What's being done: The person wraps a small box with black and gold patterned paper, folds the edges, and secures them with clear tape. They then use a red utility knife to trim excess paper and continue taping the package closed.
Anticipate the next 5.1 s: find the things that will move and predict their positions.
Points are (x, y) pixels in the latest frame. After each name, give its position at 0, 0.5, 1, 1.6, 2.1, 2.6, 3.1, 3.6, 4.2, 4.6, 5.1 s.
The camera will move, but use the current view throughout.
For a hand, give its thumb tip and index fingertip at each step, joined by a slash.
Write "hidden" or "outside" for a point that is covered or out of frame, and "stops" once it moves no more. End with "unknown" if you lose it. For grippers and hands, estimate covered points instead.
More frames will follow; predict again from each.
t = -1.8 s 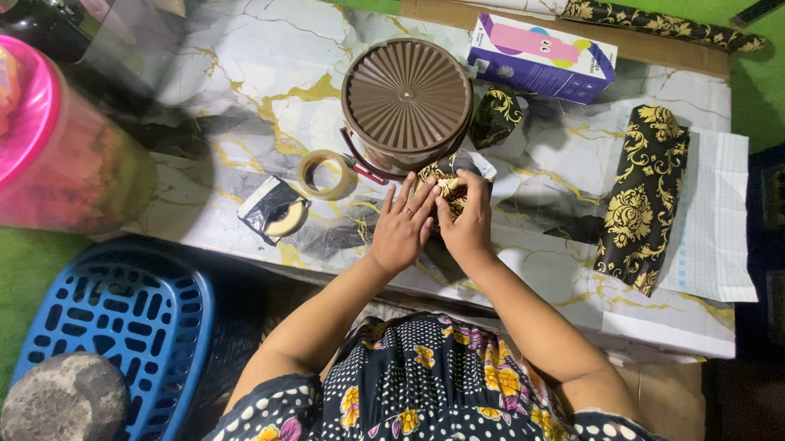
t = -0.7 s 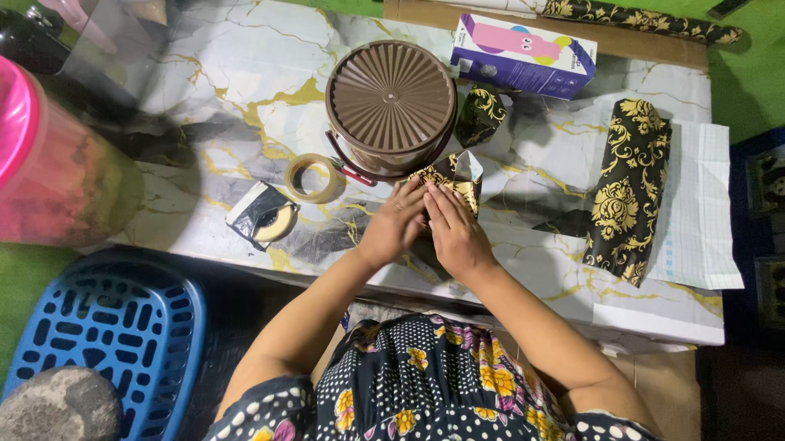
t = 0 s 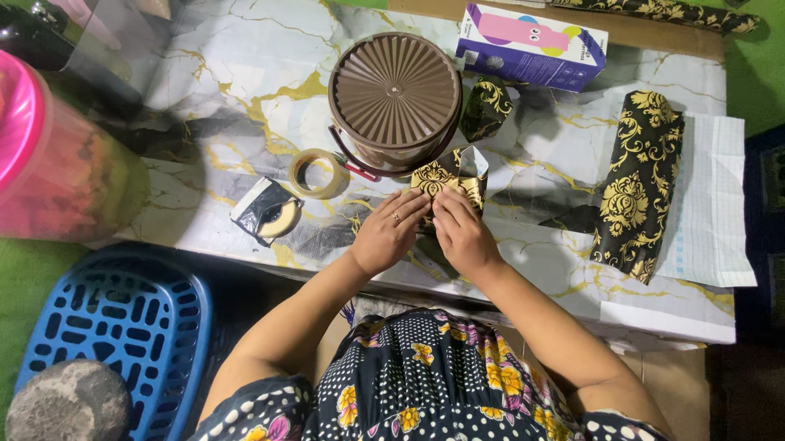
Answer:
small box wrapped in black and gold paper: (445, 194) (452, 199) (450, 200) (448, 198) (448, 196) (440, 193) (442, 201) (443, 201) (450, 207) (450, 209) (445, 210)
left hand: (414, 228)/(429, 204) (436, 231)/(449, 193) (450, 221)/(449, 196) (451, 171)/(442, 168) (444, 163)/(438, 158) (421, 191)/(416, 173) (429, 203)/(422, 183) (436, 207)/(432, 162) (440, 207)/(458, 180) (445, 208)/(455, 186) (454, 194)/(449, 198)
right hand: (437, 221)/(434, 206) (463, 239)/(488, 203) (456, 238)/(472, 199) (455, 235)/(464, 204) (453, 238)/(461, 208) (455, 233)/(462, 202) (450, 215)/(466, 196) (465, 203)/(475, 196) (471, 199)/(482, 192) (469, 202)/(479, 185) (470, 211)/(463, 186)

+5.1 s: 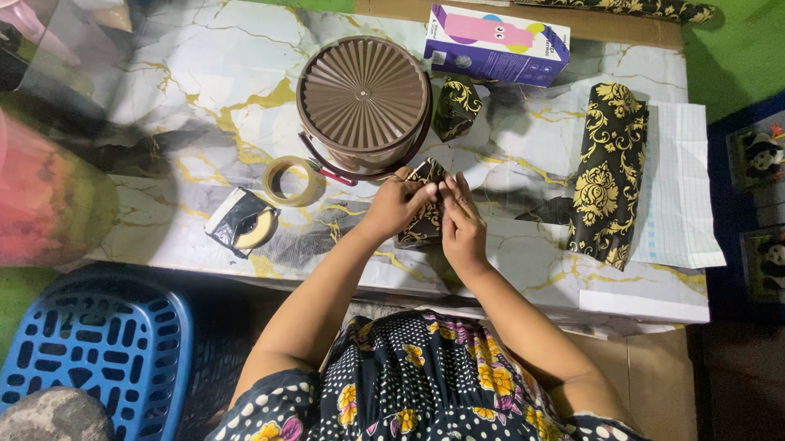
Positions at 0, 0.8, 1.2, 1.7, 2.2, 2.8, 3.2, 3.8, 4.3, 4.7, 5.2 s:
left hand: (432, 192)/(428, 196) (408, 186)/(403, 176) (422, 166)/(425, 158) (415, 147)/(424, 158) (425, 160)/(422, 162) (428, 199)/(409, 182) (428, 203)/(409, 182) (427, 201)/(408, 185) (427, 202)/(407, 181) (425, 198)/(415, 190) (424, 199)/(418, 185)
right hand: (449, 207)/(440, 184) (438, 222)/(438, 208) (441, 225)/(433, 204) (440, 228)/(426, 208) (439, 228)/(425, 209) (436, 220)/(428, 211) (424, 181)/(415, 169) (424, 180)/(415, 171) (420, 177)/(419, 171) (420, 170)/(414, 167) (423, 185)/(421, 173)

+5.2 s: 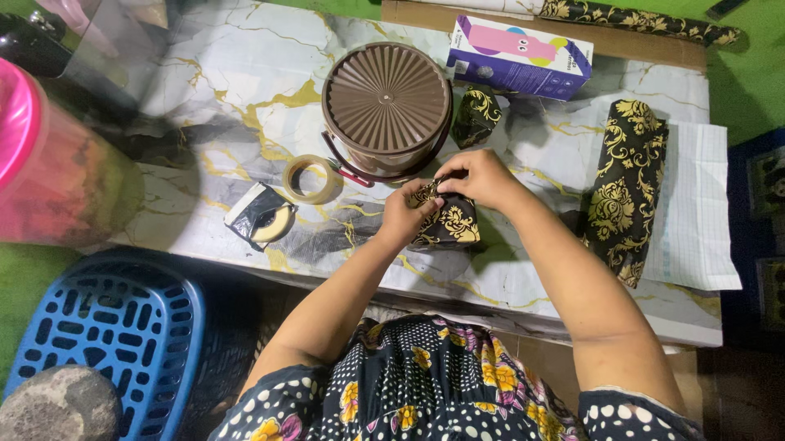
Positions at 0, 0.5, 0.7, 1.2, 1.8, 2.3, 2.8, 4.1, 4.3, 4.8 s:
right hand: (441, 187)/(440, 175) (458, 204)/(457, 178) (457, 204)/(455, 190) (450, 206)/(443, 199) (444, 205)/(445, 203) (443, 206)/(444, 204) (440, 205)/(436, 196) (443, 220)/(444, 216) (443, 221)/(445, 214) (450, 210)/(448, 203)

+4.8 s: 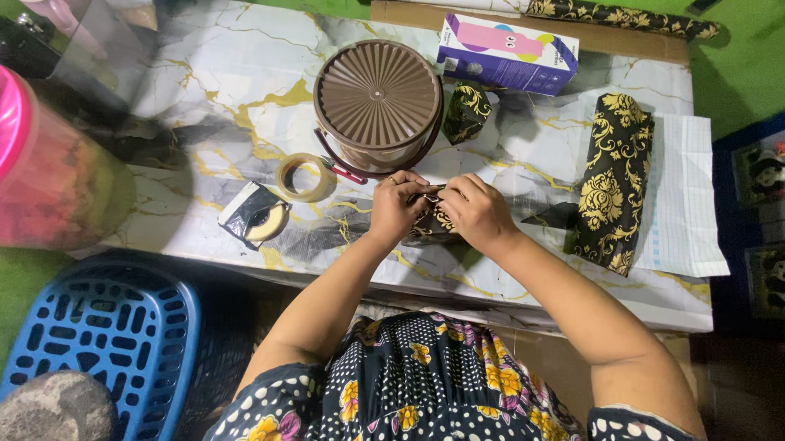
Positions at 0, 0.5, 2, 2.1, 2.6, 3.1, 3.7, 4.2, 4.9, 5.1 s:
left hand: (426, 202)/(431, 188) (425, 202)/(425, 191) (428, 202)/(427, 185) (424, 199)/(422, 186) (425, 198)/(423, 194) (420, 205)/(429, 197) (424, 213)/(435, 204) (441, 221)/(442, 200) (434, 218)/(439, 207) (418, 210)/(427, 188)
right hand: (445, 205)/(443, 197) (434, 215)/(437, 204) (433, 210)/(436, 207) (435, 209)/(436, 207) (440, 205)/(441, 200) (442, 209)/(441, 203) (459, 220)/(466, 189) (455, 211)/(458, 189) (449, 229)/(450, 208) (445, 230)/(449, 208)

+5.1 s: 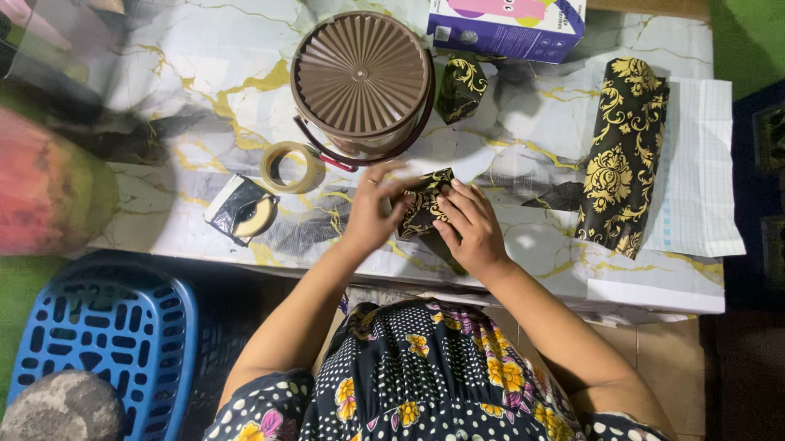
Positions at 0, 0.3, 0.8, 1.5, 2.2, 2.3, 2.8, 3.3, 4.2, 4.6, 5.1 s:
left hand: (408, 202)/(417, 179) (401, 205)/(402, 179) (411, 200)/(402, 185) (421, 194)/(412, 177) (412, 187)/(406, 178) (413, 187)/(406, 180) (408, 196)/(413, 183) (404, 206)/(416, 188) (418, 234)/(422, 201) (418, 229)/(425, 203) (413, 222)/(424, 199)
right hand: (436, 221)/(441, 199) (439, 223)/(440, 196) (431, 226)/(444, 189) (416, 231)/(426, 192) (417, 226)/(426, 190) (423, 209)/(432, 181) (439, 191)/(433, 179) (441, 190)/(432, 184) (441, 227)/(434, 203) (436, 236)/(434, 207) (444, 69)/(441, 64)

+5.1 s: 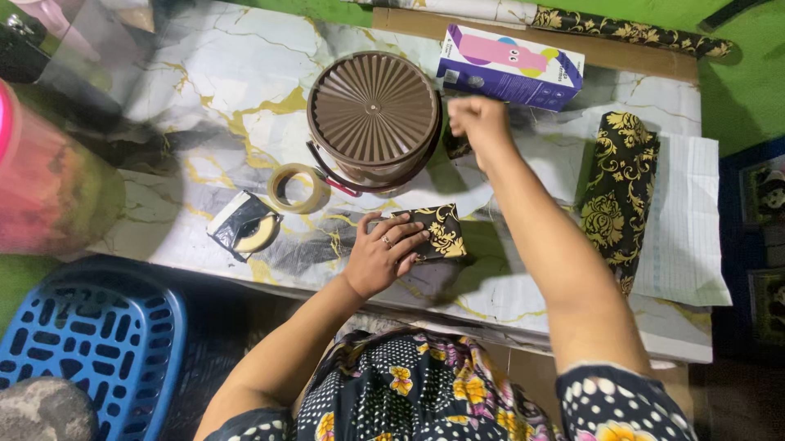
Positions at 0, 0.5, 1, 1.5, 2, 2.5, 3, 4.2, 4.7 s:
piece of clear tape: hidden (436, 86) (445, 80) (446, 235) (437, 245) (438, 243) hidden hidden hidden
left hand: (415, 254)/(426, 233) (410, 253)/(425, 231) (411, 255)/(425, 233) (419, 259)/(428, 238) (422, 261)/(415, 245) (421, 263)/(432, 242) (418, 261)/(434, 245) (429, 232)/(412, 205) (428, 238)/(410, 215)
right hand: (451, 111)/(449, 107) (437, 85)/(438, 88) (445, 76)/(446, 80) (451, 236)/(454, 235) (441, 244)/(445, 246) (440, 243)/(454, 248) (437, 243)/(467, 233) (429, 252)/(432, 203) (433, 251)/(428, 206)

